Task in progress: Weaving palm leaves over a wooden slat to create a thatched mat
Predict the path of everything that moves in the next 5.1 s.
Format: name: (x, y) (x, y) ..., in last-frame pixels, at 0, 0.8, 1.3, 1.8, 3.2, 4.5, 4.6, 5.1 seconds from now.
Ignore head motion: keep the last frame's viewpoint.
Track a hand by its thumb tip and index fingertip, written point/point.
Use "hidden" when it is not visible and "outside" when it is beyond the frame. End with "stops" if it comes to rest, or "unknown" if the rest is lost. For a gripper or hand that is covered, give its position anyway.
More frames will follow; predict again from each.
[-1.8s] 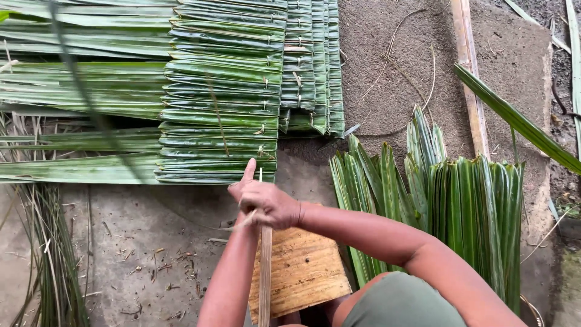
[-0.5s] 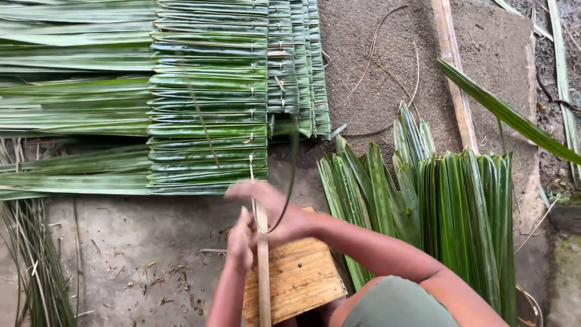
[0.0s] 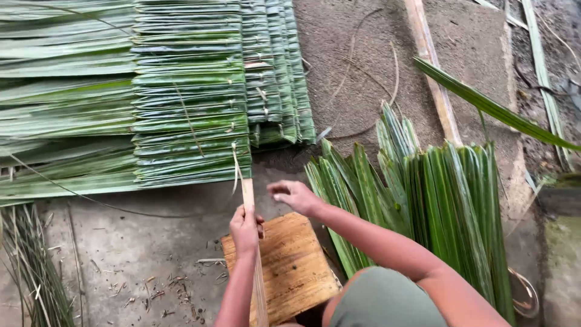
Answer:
green palm leaf: hidden hidden hidden (462, 234) (333, 203) (352, 219) (356, 220) (389, 258)
green palm leaf: hidden hidden hidden hidden (395, 230) (383, 200) (416, 215) (369, 188)
left hand: (250, 208)/(256, 209) (291, 234)/(292, 208) (366, 239)/(363, 217) (347, 234)/(340, 214) (333, 179)/(321, 178) (355, 206)/(344, 199) (355, 203)/(336, 200) (343, 174)/(340, 172)
right hand: (279, 199)/(270, 188) (379, 245)/(377, 235) (436, 226)/(444, 219) (448, 216)/(478, 209) (370, 209)/(384, 194) (388, 218)/(388, 210) (409, 209)/(409, 203) (419, 223)/(421, 217)

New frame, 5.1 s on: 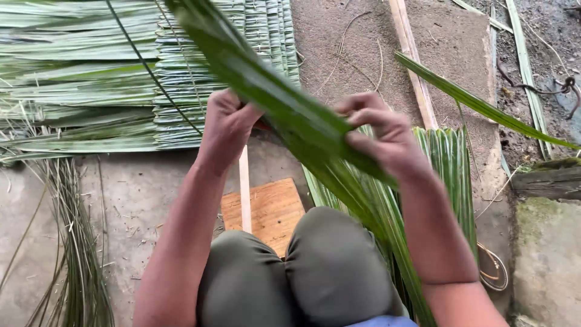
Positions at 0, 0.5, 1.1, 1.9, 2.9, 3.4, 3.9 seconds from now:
green palm leaf: (313, 159) (192, 213) (245, 190) (244, 201) (238, 193) (244, 180) (244, 182)
green palm leaf: (304, 114) (226, 188) (235, 170) (225, 176) (237, 183) (244, 170) (244, 173)
left hand: (274, 88)/(276, 93) (107, 260)/(131, 212) (220, 188)/(215, 186) (218, 196)/(217, 196) (216, 190)/(210, 186) (215, 178)/(204, 175) (215, 180)/(204, 175)
right hand: (342, 141)/(343, 136) (194, 213)/(190, 210) (235, 180)/(230, 171) (237, 184)/(232, 177) (244, 187)/(246, 181) (264, 175)/(265, 170) (267, 176)/(269, 171)

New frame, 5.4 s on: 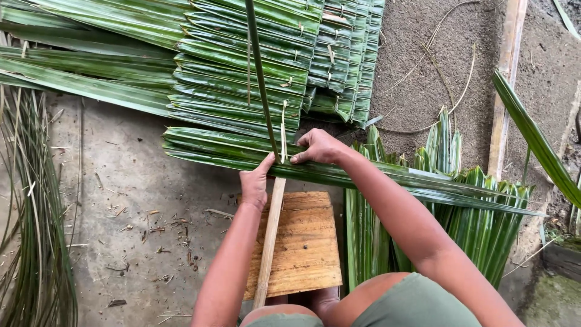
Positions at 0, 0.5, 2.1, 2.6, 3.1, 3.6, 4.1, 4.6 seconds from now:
green palm leaf: (277, 167) (288, 164) (304, 174) (266, 159) (257, 163) (252, 161) (246, 166) (211, 164)
green palm leaf: (281, 156) (293, 153) (319, 170) (269, 145) (259, 149) (255, 149) (246, 153) (214, 149)
left hand: (276, 155)/(266, 149) (279, 155)/(266, 148) (272, 165)/(299, 169) unknown
right hand: (293, 162)/(299, 158) (302, 157)/(308, 141) (288, 163)/(289, 159) (289, 161)/(291, 159) (289, 165)/(291, 162) (291, 164)/(293, 163) (289, 154)/(290, 157) (277, 146)/(279, 148)

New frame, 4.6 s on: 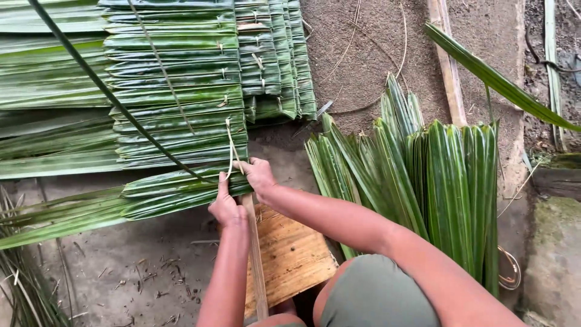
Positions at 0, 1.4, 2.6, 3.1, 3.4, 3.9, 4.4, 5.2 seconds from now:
green palm leaf: (177, 200) (179, 189) (183, 184) (183, 182) (186, 181) (186, 179) (185, 178) (179, 178)
green palm leaf: (175, 185) (175, 173) (181, 173) (181, 171) (183, 172) (183, 169) (182, 168) (176, 168)
thatch panel on wooden slat: (177, 86) (177, 86) (184, 95) (183, 95) (184, 94) (187, 95) (186, 94) (182, 97)
left hand: (224, 170)/(222, 178) (225, 157)/(228, 165) (234, 153)/(226, 162) (235, 154)/(226, 161) (233, 153)/(228, 162) (234, 149)/(225, 157) (225, 148)/(224, 158) (226, 147)/(223, 157)
right hand: (234, 161)/(238, 162) (251, 163)/(252, 172) (259, 163)/(259, 164) (254, 175)/(256, 174) (254, 174)/(256, 173) (241, 149)/(242, 144) (235, 148)/(240, 143) (233, 150)/(236, 146)

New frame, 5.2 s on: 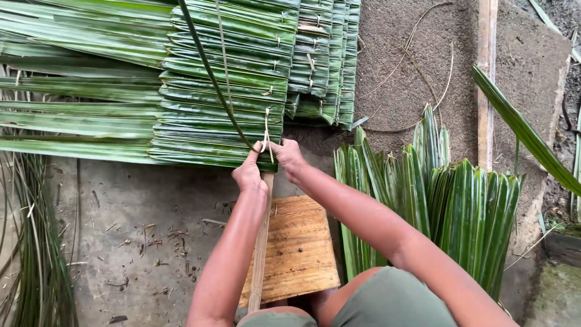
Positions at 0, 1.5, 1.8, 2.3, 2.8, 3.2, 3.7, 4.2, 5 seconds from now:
thin stitching strip: (211, 73) (283, 59) (322, 71) (288, 80) (204, 256) (212, 199) (172, 243) (152, 152) (170, 172)
left hand: (258, 140)/(251, 149) (258, 142)/(248, 147) (262, 144)/(254, 150) (263, 142)/(255, 151) (265, 140)/(251, 154) (259, 138)/(250, 157) (258, 138)/(239, 157) (260, 139)/(245, 157) (260, 140)/(254, 155)
right hand: (262, 144)/(266, 142) (270, 143)/(273, 138) (266, 145)/(268, 142) (266, 143)/(270, 141) (264, 146)/(267, 147) (283, 147)/(282, 140) (269, 164)/(270, 160) (264, 151)/(261, 157) (267, 156)/(271, 160)

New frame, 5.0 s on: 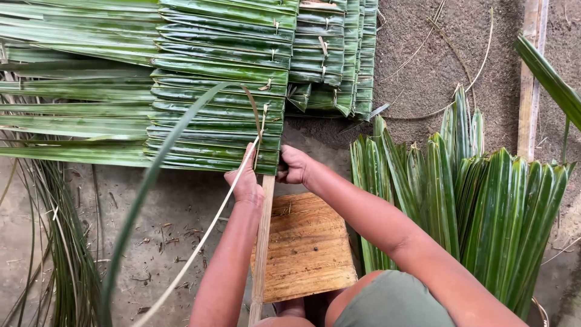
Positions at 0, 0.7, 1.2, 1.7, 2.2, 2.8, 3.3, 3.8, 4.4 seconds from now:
thin stitching strip: (150, 177) (229, 181) (241, 232) (231, 177) (260, 228) (250, 259) (256, 161) (233, 207) (254, 177)
green palm leaf: (202, 163) (208, 164) (215, 163) (217, 164) (212, 167) (209, 165) (211, 160) (208, 159) (209, 152)
green palm leaf: (202, 153) (207, 154) (214, 153) (217, 154) (211, 157) (209, 155) (210, 150) (208, 148) (210, 141)
thatch panel on wooden slat: (222, 86) (230, 83) (234, 72) (237, 70) (235, 77) (233, 74) (224, 74) (223, 72) (229, 59)
left hand: (257, 136)/(252, 151) (262, 145)/(261, 159) (270, 147)/(272, 164) (251, 153)/(257, 158) (250, 147)/(246, 161) (250, 152)/(241, 156) (257, 143)/(256, 157) (255, 143)/(251, 163) (254, 139)/(252, 162)
right hand: (269, 151)/(273, 155) (263, 165)/(265, 162) (255, 261)/(252, 260) (258, 26)/(246, 20) (228, 151)/(228, 142) (227, 154)/(229, 149) (264, 175)/(266, 163) (250, 246)/(250, 239) (249, 235)/(242, 229)

